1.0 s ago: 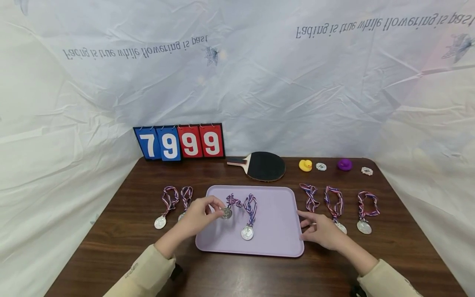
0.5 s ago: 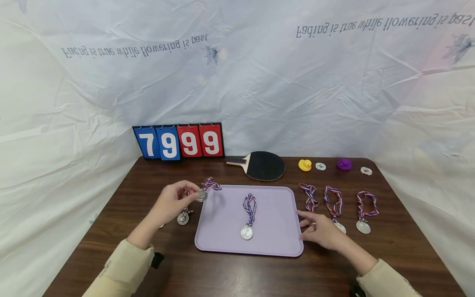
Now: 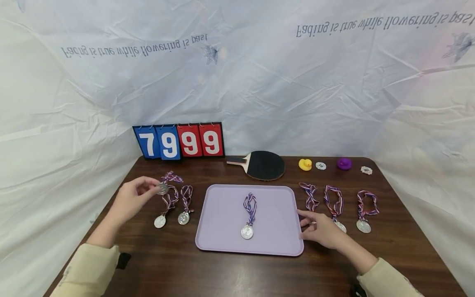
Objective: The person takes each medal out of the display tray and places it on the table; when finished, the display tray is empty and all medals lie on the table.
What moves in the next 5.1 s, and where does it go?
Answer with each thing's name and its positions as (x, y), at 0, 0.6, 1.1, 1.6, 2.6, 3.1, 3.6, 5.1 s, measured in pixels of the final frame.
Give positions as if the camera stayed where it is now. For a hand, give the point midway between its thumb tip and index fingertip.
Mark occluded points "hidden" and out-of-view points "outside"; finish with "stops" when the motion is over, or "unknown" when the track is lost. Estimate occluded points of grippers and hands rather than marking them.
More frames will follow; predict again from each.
silver medal with striped ribbon: (164, 187) (146, 195) (140, 214) (138, 218) stops
silver medal with striped ribbon: (248, 229) (248, 229) (248, 229) (248, 229) (248, 229) (248, 229) (247, 230) (227, 217)
left hand: (158, 188) (139, 197) (136, 214) (134, 217) (206, 215) (241, 232) (244, 234) (222, 218)

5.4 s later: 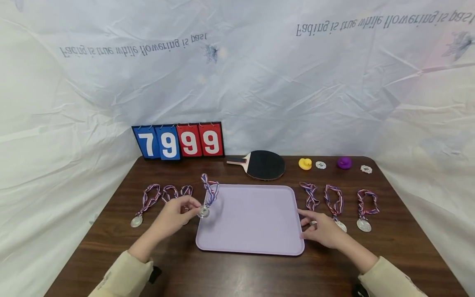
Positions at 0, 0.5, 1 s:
silver medal with striped ribbon: (205, 209) (166, 202) hidden
left hand: (200, 211) (160, 203) unknown

